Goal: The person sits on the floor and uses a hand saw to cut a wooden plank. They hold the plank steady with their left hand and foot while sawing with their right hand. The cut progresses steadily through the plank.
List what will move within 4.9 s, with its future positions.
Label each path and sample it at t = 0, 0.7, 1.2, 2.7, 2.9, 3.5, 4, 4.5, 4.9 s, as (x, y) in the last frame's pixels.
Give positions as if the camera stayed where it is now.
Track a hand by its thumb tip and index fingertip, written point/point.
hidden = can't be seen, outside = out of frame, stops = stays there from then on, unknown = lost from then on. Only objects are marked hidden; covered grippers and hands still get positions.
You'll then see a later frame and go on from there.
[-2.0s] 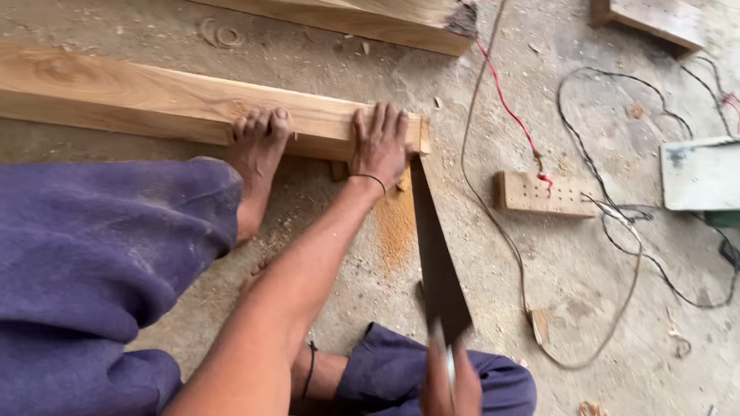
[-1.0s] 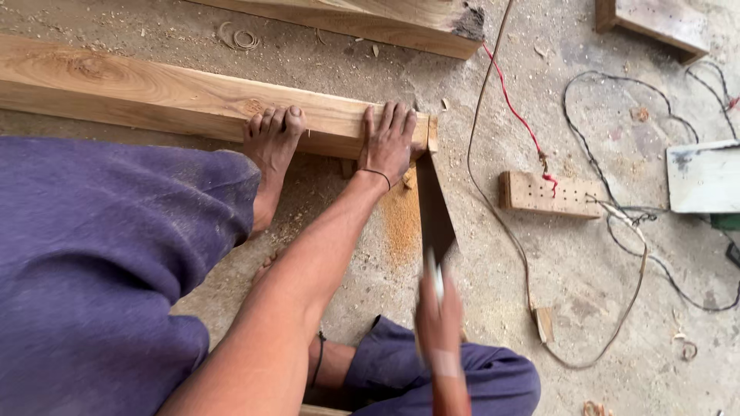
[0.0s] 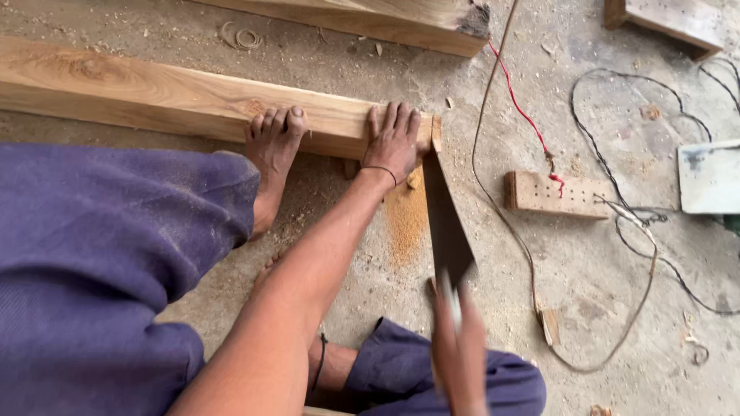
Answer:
hand saw with dark blade and white handle: (446, 225) (451, 279) (435, 172) (441, 246) (447, 257) (449, 280) (441, 243) (430, 172) (441, 238)
left hand: (420, 140)/(414, 110) (417, 142)/(412, 110) (404, 137)/(413, 107) (405, 139)/(414, 112) (403, 142)/(412, 114) (411, 143)/(411, 117) stops
right hand: (439, 292)/(449, 271) (450, 355)/(442, 338) (432, 228)/(435, 204) (434, 320)/(440, 302) (437, 315)/(445, 294) (446, 348)/(449, 327) (438, 330)/(447, 306) (421, 233)/(426, 229) (426, 305)/(437, 280)

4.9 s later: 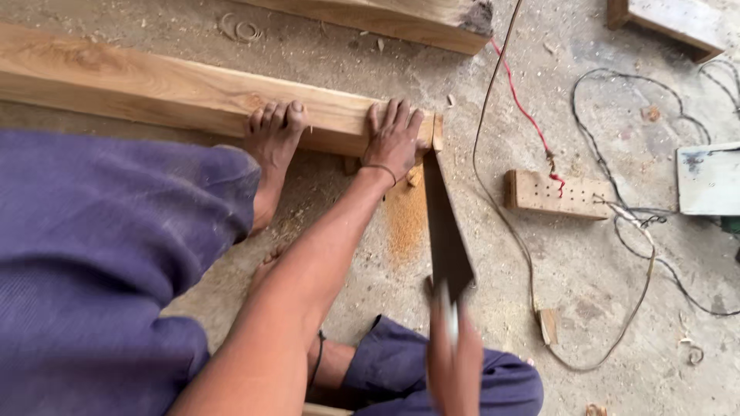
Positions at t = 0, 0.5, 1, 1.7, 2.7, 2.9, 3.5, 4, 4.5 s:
hand saw with dark blade and white handle: (446, 237) (453, 279) (442, 231) (446, 241) (439, 191) (436, 189) (434, 160) (439, 217) (438, 266)
left hand: (417, 143)/(416, 115) (410, 140)/(418, 110) (409, 139)/(418, 110) (410, 139)/(418, 108) (403, 132)/(418, 110) (398, 138)/(417, 111) (406, 140)/(417, 112) (405, 142)/(415, 115) (415, 142)/(415, 113)
right hand: (430, 304)/(441, 279) (443, 352)/(455, 330) (431, 301)/(440, 277) (432, 316)/(439, 302) (424, 252)/(430, 239) (425, 253)/(426, 252) (421, 225)/(419, 226) (428, 279)/(438, 260) (418, 339)/(423, 334)

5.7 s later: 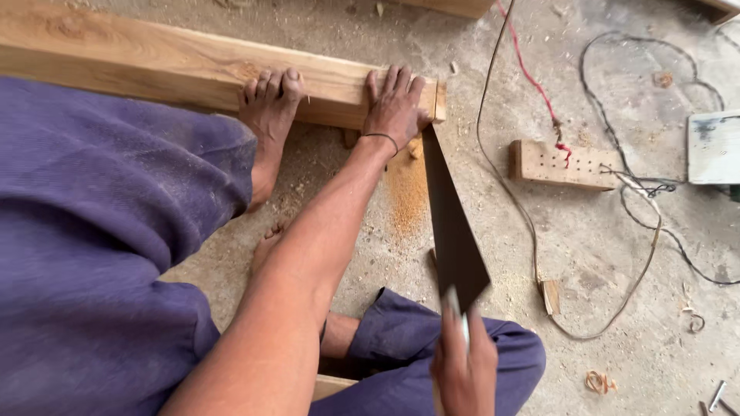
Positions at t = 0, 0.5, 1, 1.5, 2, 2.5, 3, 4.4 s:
hand saw with dark blade and white handle: (454, 243) (441, 175) (438, 125) (451, 207) (452, 256) (446, 199) (439, 132) (438, 146)
left hand: (420, 114)/(418, 82) (409, 110)/(416, 81) (396, 103)/(418, 79) (423, 113)/(418, 84) (411, 107)/(419, 78) (416, 107)/(421, 77) (407, 102)/(419, 78) (405, 106)/(417, 80)
right hand: (447, 320)/(447, 294) (433, 237)/(437, 205) (431, 176)/(424, 177) (434, 269)/(443, 242) (446, 331)/(455, 311) (439, 272)/(436, 239) (426, 190)/(433, 179) (423, 206)/(431, 191)

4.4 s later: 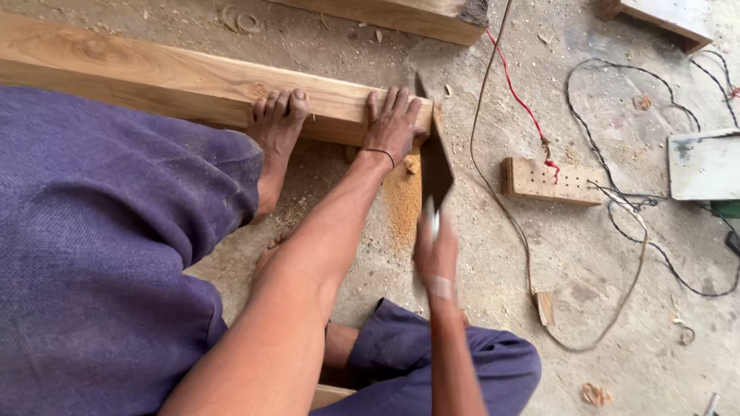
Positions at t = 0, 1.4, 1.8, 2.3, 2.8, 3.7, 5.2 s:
hand saw with dark blade and white handle: (436, 164) (442, 221) (436, 167) (436, 232) (428, 244) (426, 240) (428, 237)
left hand: (404, 127)/(415, 103) (404, 125)/(415, 102) (417, 130)/(415, 104) (416, 129)/(415, 103) (417, 129)/(413, 100) (419, 122)/(414, 92) (420, 120)/(416, 89)
right hand: (422, 221)/(429, 207) (427, 277)/(435, 273) (425, 221)/(430, 214) (417, 297)/(419, 296) (408, 296)/(411, 296) (406, 291)/(412, 283) (407, 290)/(415, 277)

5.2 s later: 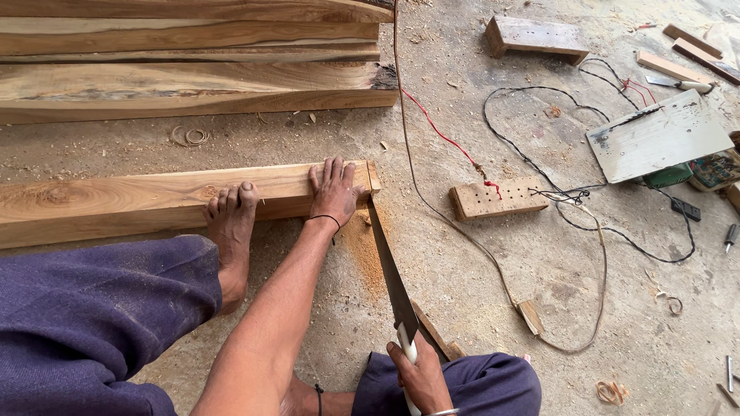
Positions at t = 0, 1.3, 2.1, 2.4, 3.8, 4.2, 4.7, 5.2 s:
hand saw with dark blade and white handle: (395, 289) (395, 288) (397, 289) (398, 289) (382, 216) (426, 302) (401, 253) (377, 203)
right hand: (388, 345)/(394, 330) (389, 343)/(395, 332) (390, 343)/(395, 331) (390, 343)/(395, 330) (391, 258)/(388, 253) (443, 365)/(443, 340) (420, 318)/(403, 286) (388, 255)/(388, 242)

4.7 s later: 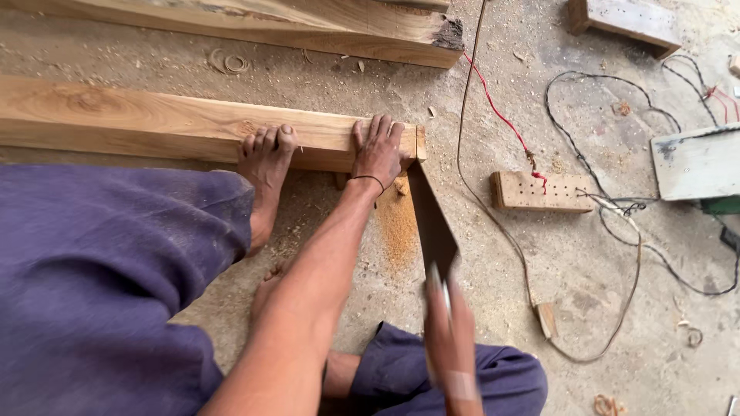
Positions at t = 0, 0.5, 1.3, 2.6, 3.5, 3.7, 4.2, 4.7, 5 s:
hand saw with dark blade and white handle: (435, 231) (421, 173) (435, 245) (443, 262) (426, 214) (420, 181) (421, 191) (445, 272) (420, 180)
right hand: (441, 300)/(430, 265) (422, 230)/(423, 216) (435, 316)/(438, 295) (448, 332)/(446, 309) (427, 280)/(423, 249) (413, 242)/(414, 224) (417, 237)/(416, 229) (445, 349)/(444, 321) (413, 228)/(413, 230)

